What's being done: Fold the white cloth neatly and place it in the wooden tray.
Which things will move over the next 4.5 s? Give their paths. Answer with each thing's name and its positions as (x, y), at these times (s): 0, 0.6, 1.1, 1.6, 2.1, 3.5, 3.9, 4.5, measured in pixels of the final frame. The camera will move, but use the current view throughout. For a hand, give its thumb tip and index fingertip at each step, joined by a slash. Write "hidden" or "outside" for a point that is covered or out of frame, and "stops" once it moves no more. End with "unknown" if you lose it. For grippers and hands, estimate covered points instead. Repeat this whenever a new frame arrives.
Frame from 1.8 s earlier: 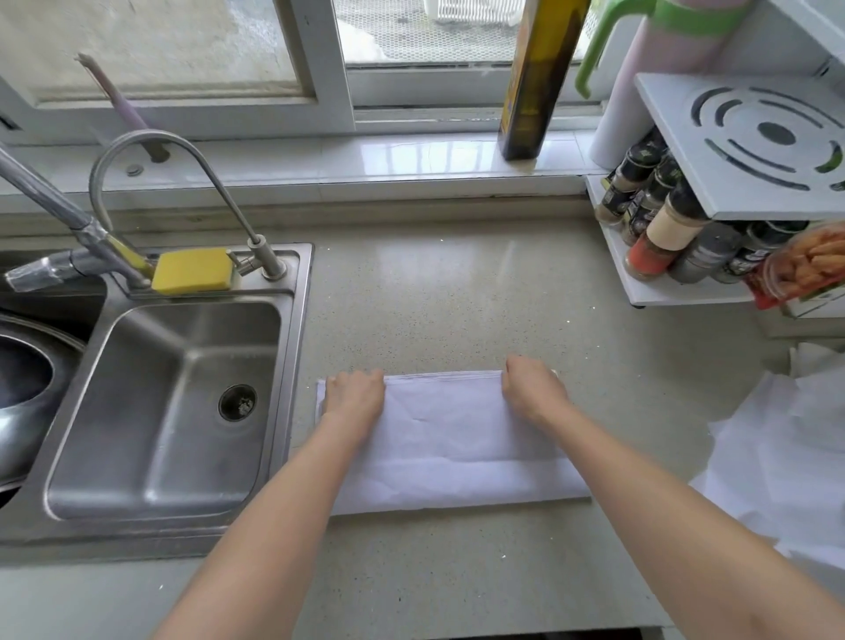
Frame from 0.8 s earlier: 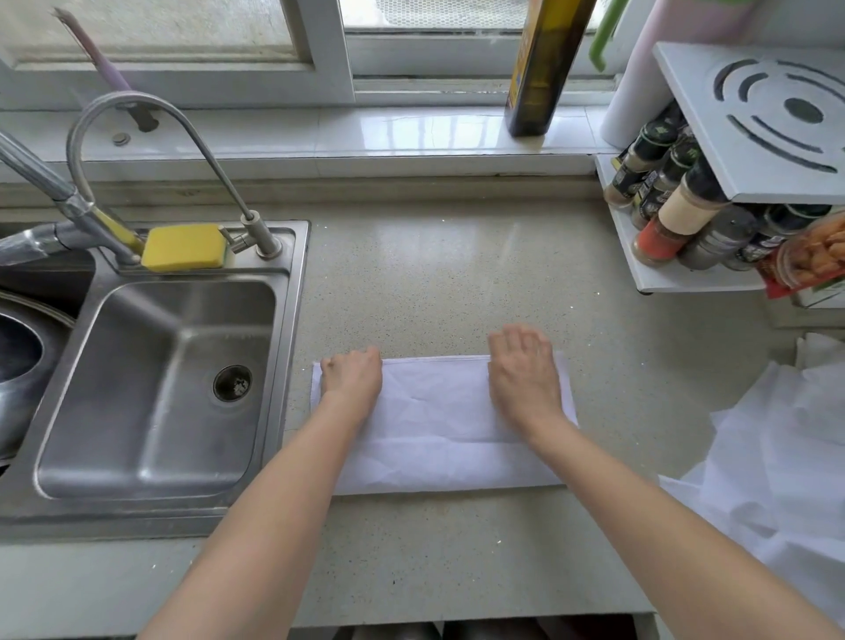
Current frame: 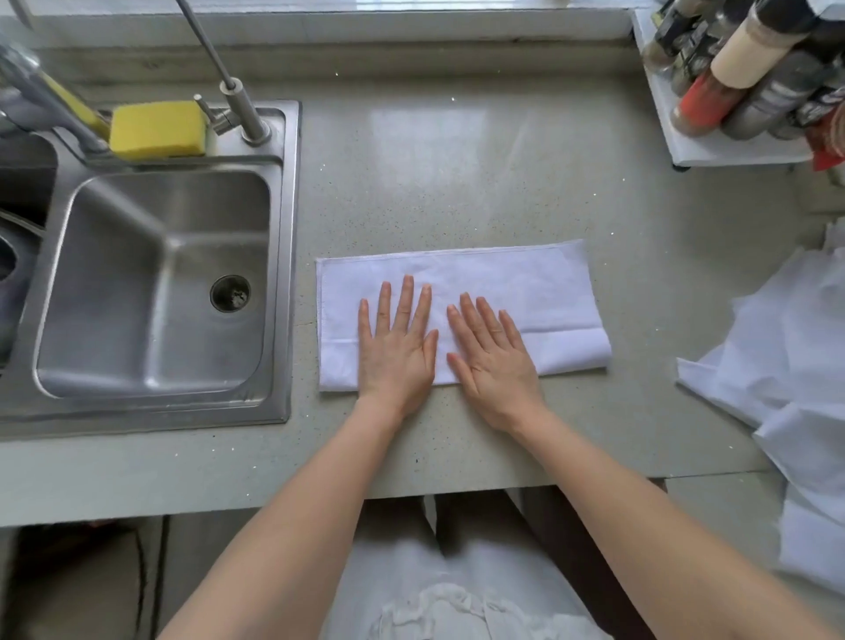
white cloth: (459, 315) (459, 319) (453, 323) (453, 319) (532, 323) (455, 328) stops
left hand: (431, 327)/(418, 286) (410, 349)/(404, 300) (455, 371)/(443, 284) (457, 381)/(446, 262) (525, 389)/(519, 267) (382, 293)/(391, 301) (376, 290)/(387, 297) (392, 300)/(383, 285)
right hand: (450, 353)/(452, 312) (461, 354)/(472, 309) (513, 318)/(532, 293) (562, 313)/(577, 321) (665, 295)/(694, 323) (402, 329)/(386, 321) (401, 331)/(390, 326) (403, 372)/(404, 378)

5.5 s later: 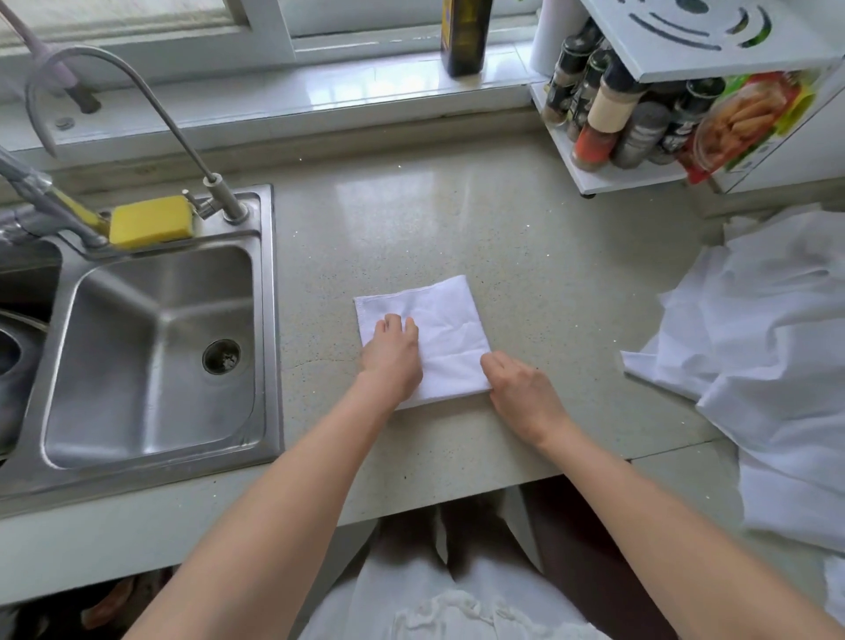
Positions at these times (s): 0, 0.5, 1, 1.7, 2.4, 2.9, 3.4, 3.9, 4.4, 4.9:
white cloth: (424, 342) (429, 348) (432, 346) (431, 347) (421, 340) (414, 325) (409, 326) (414, 323) (409, 321) (407, 328)
left hand: (401, 348)/(404, 320) (428, 394)/(405, 314) (429, 397)/(416, 297) (423, 401)/(410, 298) (424, 396)/(421, 359) (366, 332)/(367, 353) (350, 316)/(345, 329) (349, 317)/(349, 331) (370, 314)/(367, 285) (370, 339)/(356, 305)
right hand: (509, 389)/(496, 381) (469, 291)/(465, 276) (467, 285)/(477, 284) (494, 314)/(451, 295) (462, 379)/(461, 369) (461, 311)/(474, 324) (448, 289)/(454, 295) (452, 288)/(459, 274) (416, 328)/(412, 291) (441, 317)/(431, 283)

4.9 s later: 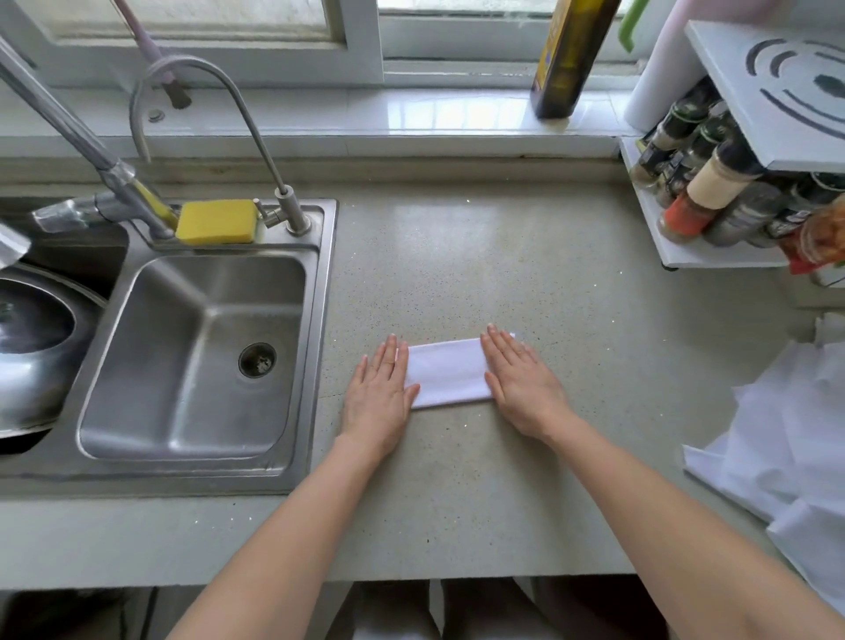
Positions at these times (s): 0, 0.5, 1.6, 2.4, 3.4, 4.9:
white cloth: (452, 372) (456, 379) outside hidden outside hidden
left hand: (412, 378)/(402, 339) (386, 378)/(397, 386) unknown
right hand: (489, 367)/(484, 329) (496, 342)/(499, 351) outside outside outside outside

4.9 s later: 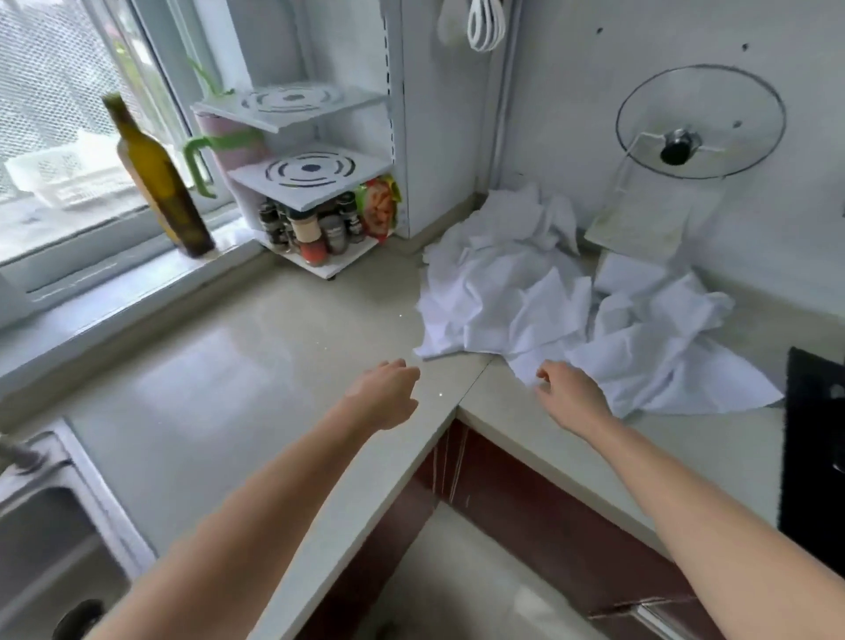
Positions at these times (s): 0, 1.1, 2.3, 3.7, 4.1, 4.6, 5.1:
white cloth: (495, 277) (528, 228) (263, 222) (221, 293) (284, 420) (305, 453) (302, 451)
left hand: (414, 394)/(414, 377) (514, 221)/(508, 234) (133, 190)/(103, 195) (172, 355)/(191, 357) (286, 488)/(276, 502) (245, 462)/(238, 479) (209, 463)/(221, 465)
right hand: (547, 386)/(547, 381) (541, 192)/(544, 205) (266, 177)/(257, 174) (323, 270)/(302, 275) (383, 384)/(386, 393) (355, 371)/(353, 373) (308, 384)/(309, 383)

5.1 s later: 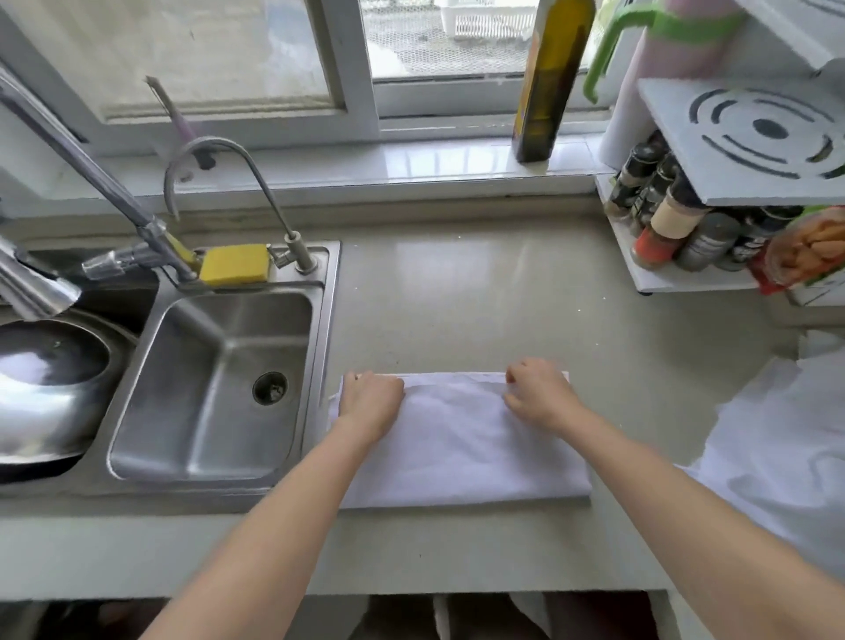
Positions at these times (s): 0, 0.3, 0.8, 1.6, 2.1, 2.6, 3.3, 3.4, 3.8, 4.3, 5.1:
white cloth: (456, 439) (456, 435) (449, 432) (450, 428) (450, 427) (452, 418) (452, 405) (456, 404) (454, 405) (456, 410) (477, 413)
left hand: (382, 389)/(388, 403) (390, 378)/(390, 388) (403, 370)/(388, 372) (378, 364)/(385, 364) (377, 364)/(386, 364) (409, 381)/(415, 356) (456, 417)/(421, 364) (457, 418)/(422, 363) (456, 427)/(447, 390) (400, 431)/(383, 391) (452, 463)/(472, 373)
right hand: (509, 386)/(510, 382) (505, 379)/(495, 382) (505, 374)/(498, 372) (500, 365)/(499, 365) (508, 383)/(499, 364) (445, 406)/(448, 368) (541, 416)/(563, 381) (500, 422)/(516, 382) (469, 435)/(480, 395) (470, 441)/(474, 398) (571, 427)/(570, 420)

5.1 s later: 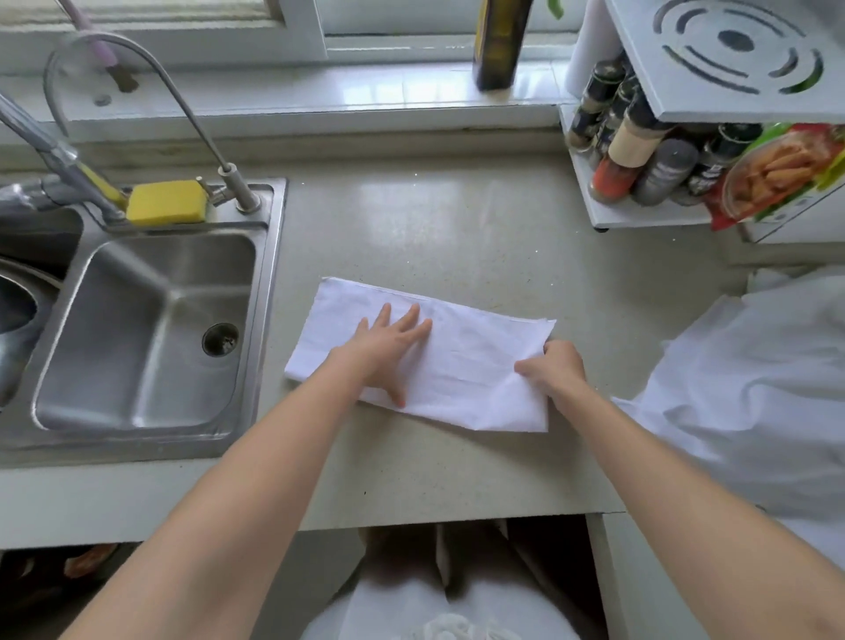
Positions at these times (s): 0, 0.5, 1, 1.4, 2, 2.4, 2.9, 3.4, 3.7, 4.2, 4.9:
white cloth: (429, 356) (449, 339) (405, 329) (402, 326) (405, 332) (391, 377) (391, 375) (392, 371) (393, 371) (392, 365) (388, 366)
left hand: (402, 405)/(427, 316) (525, 417)/(511, 347) (390, 347)/(397, 370) (363, 327)/(373, 335) (369, 371)/(381, 383) (333, 368)/(323, 380) (328, 316)/(328, 324) (325, 319)/(320, 337) (324, 317)/(322, 328) (358, 352)/(357, 320) (354, 382)/(358, 347)
right hand: (523, 370)/(524, 364) (540, 380)/(535, 369) (465, 310)/(460, 311) (396, 301)/(381, 287) (376, 288)/(377, 293) (386, 325)/(383, 326) (392, 314)/(392, 319) (394, 306)/(393, 309) (405, 302)/(403, 306) (429, 301)/(421, 301) (380, 391)/(385, 349)

